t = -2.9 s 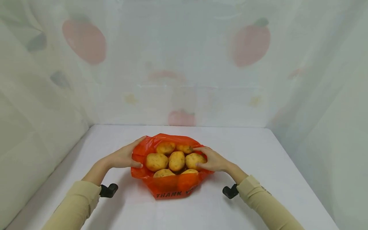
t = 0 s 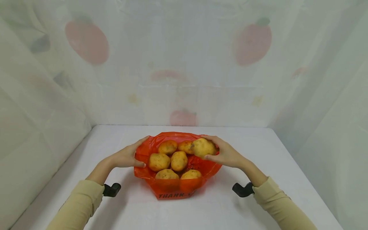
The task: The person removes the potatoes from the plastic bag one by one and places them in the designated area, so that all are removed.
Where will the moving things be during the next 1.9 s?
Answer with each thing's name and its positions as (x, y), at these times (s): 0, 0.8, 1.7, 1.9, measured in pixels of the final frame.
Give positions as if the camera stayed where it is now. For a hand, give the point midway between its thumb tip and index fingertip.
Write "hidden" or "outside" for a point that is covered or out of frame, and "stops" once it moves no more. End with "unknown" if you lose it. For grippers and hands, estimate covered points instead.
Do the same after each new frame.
yellow potato: (204, 148) (213, 136) (221, 129) (223, 130)
right hand: (199, 148) (209, 135) (217, 128) (219, 128)

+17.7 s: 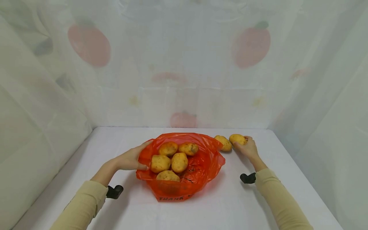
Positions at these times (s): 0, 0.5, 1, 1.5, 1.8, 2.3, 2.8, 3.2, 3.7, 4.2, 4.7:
right hand: (237, 140) (238, 142) (237, 142) (237, 141) (237, 140) (237, 141) (237, 140) (240, 137) (238, 134) (231, 134) (219, 135)

